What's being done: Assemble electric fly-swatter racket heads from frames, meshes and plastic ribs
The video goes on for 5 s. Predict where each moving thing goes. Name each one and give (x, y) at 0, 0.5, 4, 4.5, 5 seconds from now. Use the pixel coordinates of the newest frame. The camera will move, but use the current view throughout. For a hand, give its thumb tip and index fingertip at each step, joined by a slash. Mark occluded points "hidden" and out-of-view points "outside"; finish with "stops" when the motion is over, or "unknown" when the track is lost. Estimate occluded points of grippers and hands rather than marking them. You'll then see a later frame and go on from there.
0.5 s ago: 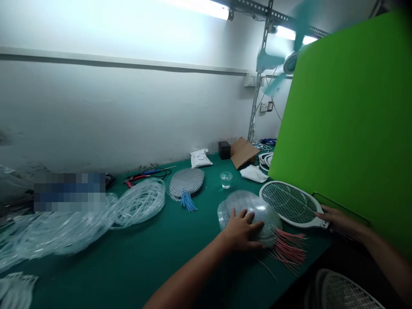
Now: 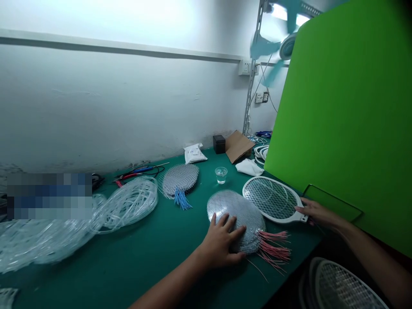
stack of fine meshes with red wires: (240, 217) (235, 220) (222, 221) stops
white oval racket frame: hidden hidden outside hidden (157, 304)
right hand: (293, 209)/(289, 203) (299, 205)/(303, 205) unknown

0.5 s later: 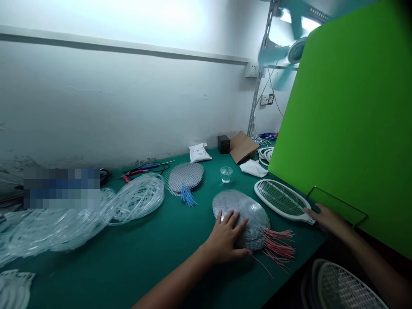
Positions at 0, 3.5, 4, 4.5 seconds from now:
stack of fine meshes with red wires: (241, 218) (228, 218) stops
white oval racket frame: hidden outside outside (165, 294)
left hand: (254, 257)/(251, 218) outside outside unknown

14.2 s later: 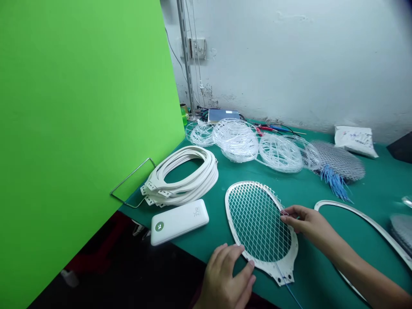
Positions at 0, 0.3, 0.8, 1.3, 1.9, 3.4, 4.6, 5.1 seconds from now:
right hand: (279, 215)/(280, 216) (278, 216)/(280, 217) (283, 216)/(285, 213) (283, 207)/(280, 208) (283, 210)/(280, 204) (279, 203)/(281, 208) (277, 202)/(279, 207) (275, 206)/(277, 212)

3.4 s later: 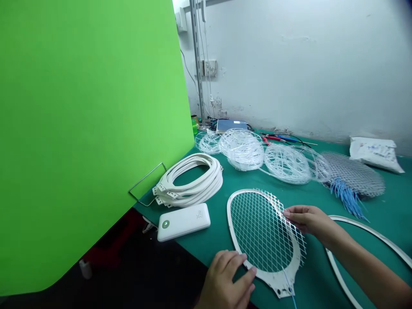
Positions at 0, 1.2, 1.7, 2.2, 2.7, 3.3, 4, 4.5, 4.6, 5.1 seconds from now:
left hand: (249, 282)/(256, 270) (247, 278)/(254, 270) (248, 279)/(255, 270) (249, 282)/(258, 266) (254, 284)/(260, 268) (271, 286)/(283, 275) (268, 292)/(284, 285) stops
right hand: (281, 212)/(284, 218) (280, 212)/(282, 217) (277, 215)/(280, 222) (279, 217)/(280, 223) (278, 217)/(273, 202) (277, 217)/(263, 215) outside/(281, 297) outside/(282, 295) outside/(281, 294) outside/(275, 296)

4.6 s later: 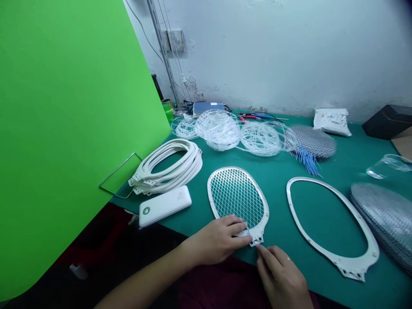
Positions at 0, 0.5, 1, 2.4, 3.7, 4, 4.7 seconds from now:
diamond mesh with blue wire: (238, 199) (237, 199) (238, 201) (221, 190) stops
diamond mesh with blue wire: hidden hidden hidden (312, 134) (307, 135) (325, 149) (353, 155)
left hand: (241, 247)/(253, 238) (243, 245)/(252, 240) (256, 260)/(254, 244) (250, 162)/(258, 147) (291, 182)/(293, 166) (313, 134)/(325, 154) (371, 259)/(345, 223)
right hand: (259, 260)/(252, 246) (260, 261)/(248, 249) (262, 263)/(257, 257) (318, 142)/(312, 146) (329, 133)/(325, 140) (354, 150)/(340, 156) outside

